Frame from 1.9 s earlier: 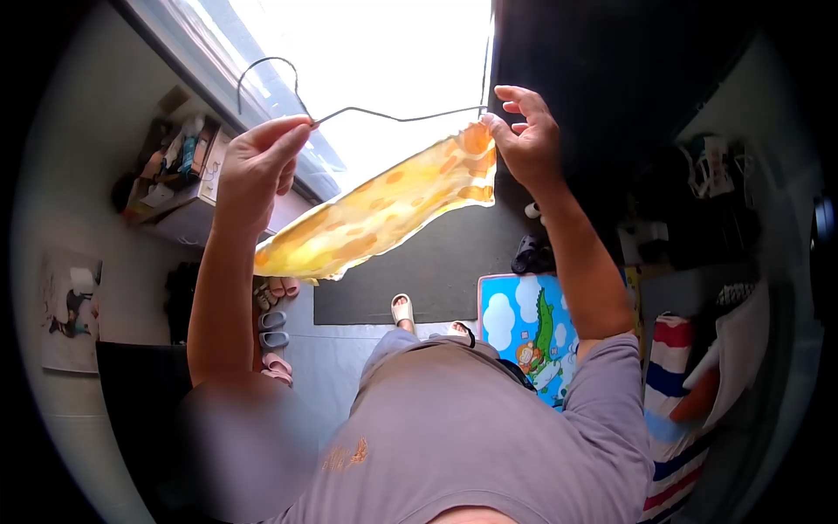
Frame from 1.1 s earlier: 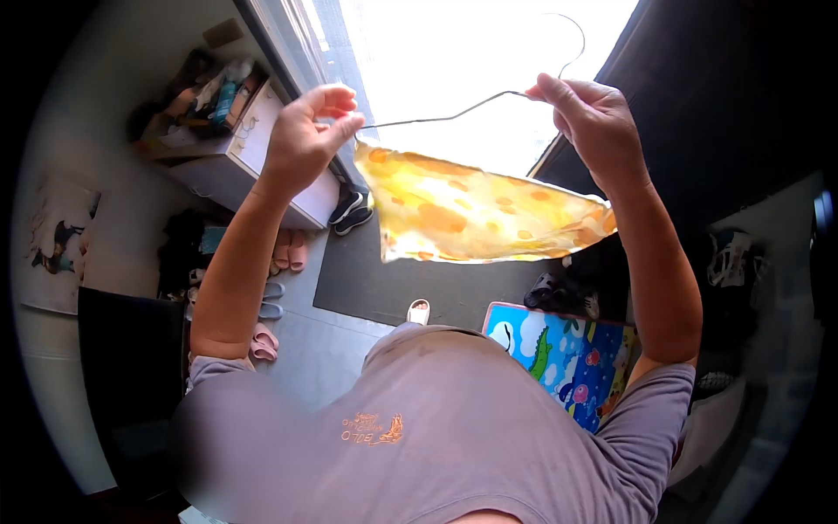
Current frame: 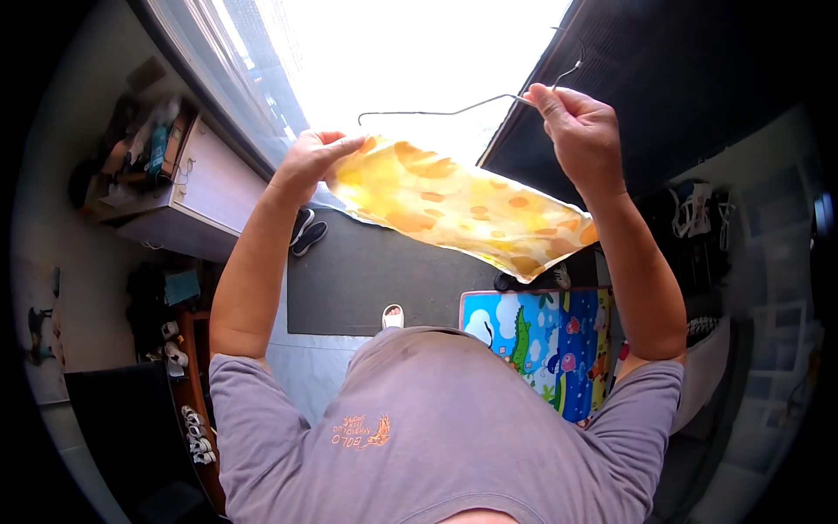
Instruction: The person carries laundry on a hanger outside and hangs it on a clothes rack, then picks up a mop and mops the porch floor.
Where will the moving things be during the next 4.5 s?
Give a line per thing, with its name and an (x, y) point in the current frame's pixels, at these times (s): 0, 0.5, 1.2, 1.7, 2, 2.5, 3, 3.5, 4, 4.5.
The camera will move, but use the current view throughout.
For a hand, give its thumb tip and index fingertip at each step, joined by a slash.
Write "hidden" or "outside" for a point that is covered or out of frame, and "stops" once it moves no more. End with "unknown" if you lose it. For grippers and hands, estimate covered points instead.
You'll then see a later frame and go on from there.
yellow-spotted cloth on a wire hanger: (465, 207) (458, 207) (461, 188) (442, 185) (442, 191) (426, 220) (420, 261) (462, 229) (533, 204) (539, 135)
striped mesh door curtain: (367, 72) (367, 72) (367, 72) (367, 72) (367, 72) (367, 72) (367, 72) (367, 72) (367, 72) (448, 6)
left hand: (361, 138)/(361, 149) (379, 125)/(370, 115) (517, 261)/(523, 257) (530, 293)/(531, 263) (526, 280)/(528, 232) (370, 134)/(363, 141) (372, 161)/(364, 150) (352, 166)/(341, 159) (415, 89)/(410, 80) (487, 25)/(488, 10)
right hand: (538, 90)/(530, 97) (498, 91)/(488, 98) (494, 81)/(484, 86) (494, 69)/(480, 75) (499, 68)/(479, 78) (511, 130)/(487, 140) (475, 177)/(459, 182) (532, 164)/(520, 162) (603, 169)/(595, 172) (557, 124)/(555, 126)

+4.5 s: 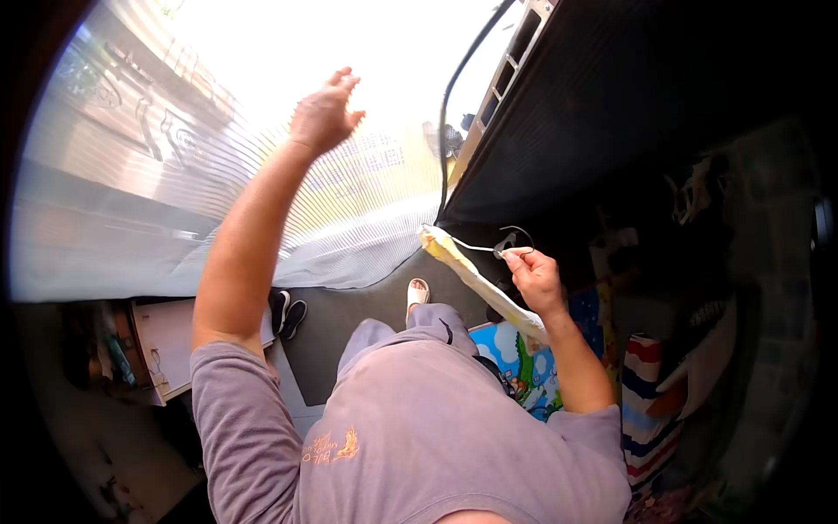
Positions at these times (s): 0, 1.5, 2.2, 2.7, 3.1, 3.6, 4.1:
yellow-spotted cloth on a wire hanger: (482, 286) outside outside outside outside outside outside
striped mesh door curtain: (268, 144) (256, 105) hidden hidden hidden hidden hidden
left hand: (359, 109)/(353, 77) (298, 105)/(294, 115) outside outside outside outside outside
right hand: (509, 257)/(505, 257) outside outside outside outside outside outside

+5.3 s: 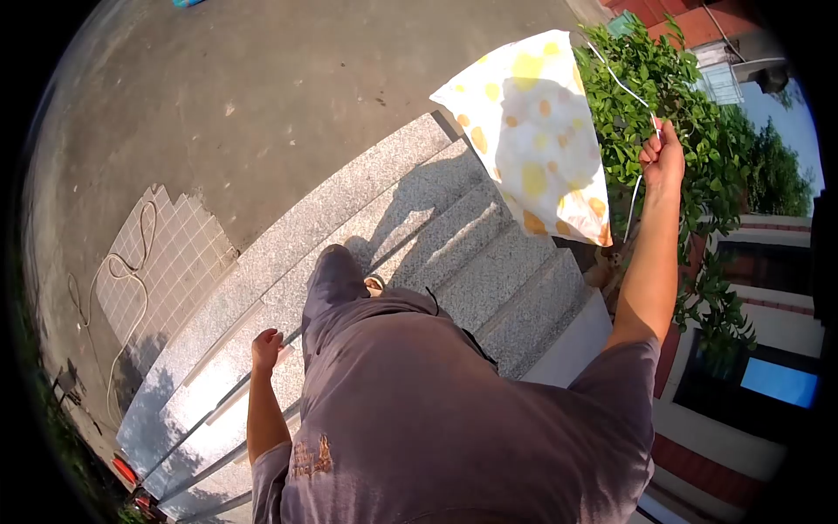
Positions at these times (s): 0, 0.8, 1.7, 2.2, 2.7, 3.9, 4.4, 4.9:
yellow-spotted cloth on a wire hanger: (540, 138) outside outside outside outside outside outside outside
left hand: (280, 335)/(277, 331) (272, 162)/(273, 166) outside outside outside outside outside outside
right hand: (667, 121)/(652, 118) outside outside outside outside outside outside outside

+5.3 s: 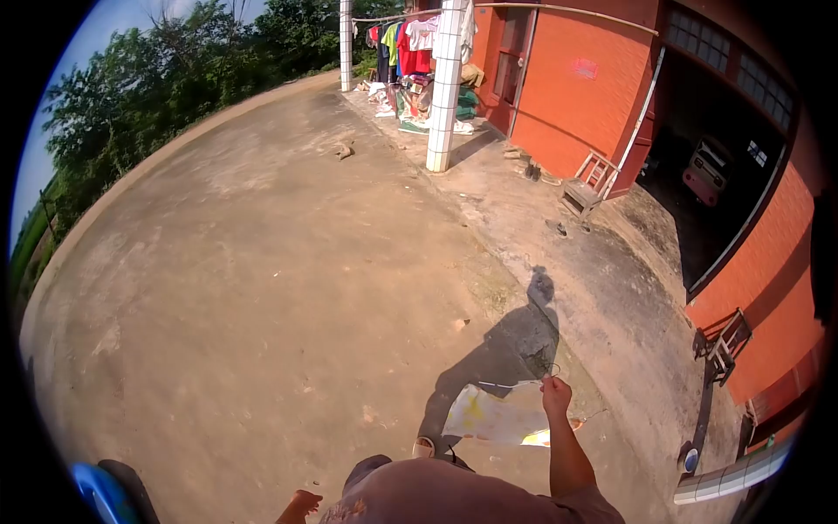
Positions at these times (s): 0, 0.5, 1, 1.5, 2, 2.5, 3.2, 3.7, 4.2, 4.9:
yellow-spotted cloth on a wire hanger: (500, 414) (444, 224) (419, 154) (414, 123) (403, 93) (403, 68) (410, 59) (420, 46) (432, 38) hidden
left hand: (319, 498)/(318, 502) (336, 345)/(336, 350) (349, 229)/(347, 235) (354, 207)/(353, 212) (342, 143)/(340, 146) (354, 136)/(354, 138) (352, 109)/(352, 111) (366, 101)/(365, 103) (369, 96)/(369, 98) (372, 113)/(372, 116)
right hand: (547, 377)/(543, 386) (468, 174)/(467, 180) (439, 126)/(438, 130) (421, 108)/(421, 111) (407, 75)/(406, 77) (406, 53)/(405, 53) (410, 37)/(411, 37) (419, 20)/(418, 20) (429, 16)/(432, 15) (388, 92)/(388, 93)

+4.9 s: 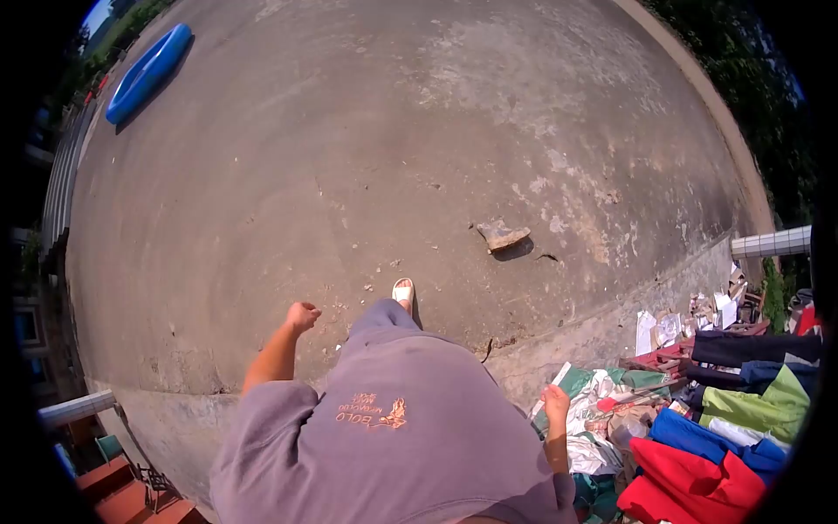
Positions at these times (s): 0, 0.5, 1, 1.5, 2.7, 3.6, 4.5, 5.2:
left hand: (322, 312)/(319, 312) (254, 267)/(255, 271) (228, 271)/(234, 274) (136, 208)/(139, 213) (79, 223)/(80, 226) (70, 237)/(71, 238) (65, 232)/(65, 233) (56, 217)/(56, 217)
right hand: (544, 388)/(547, 384) (461, 188)/(462, 191) (260, 105)/(262, 107) (184, 114)/(187, 115) (113, 144)/(116, 143) (76, 187)/(77, 187) (62, 199)/(63, 199) (66, 178)/(67, 178)

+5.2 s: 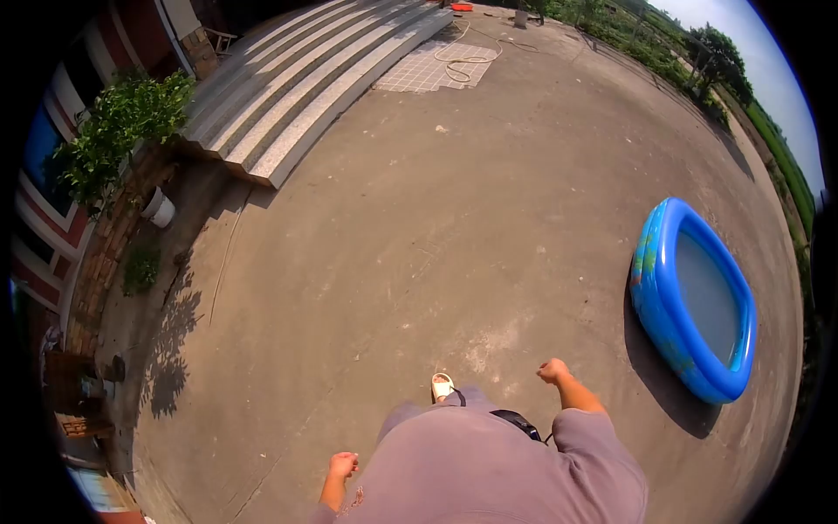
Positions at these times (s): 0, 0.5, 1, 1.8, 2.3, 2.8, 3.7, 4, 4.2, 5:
left hand: (354, 452)/(354, 455) (303, 263)/(302, 266) (306, 146)/(305, 147) (316, 63)/(315, 65) (301, 60)/(300, 62) (300, 29)/(299, 32) (291, 8)/(290, 10) (288, 7)/(288, 8) (285, 6)/(284, 8) outside
right hand: (540, 373)/(540, 374) (440, 205)/(444, 207) (445, 131)/(449, 135) (350, 51)/(360, 54) (336, 30)/(342, 34) (334, 16)/(338, 18) (326, 1)/(329, 2) outside outside outside

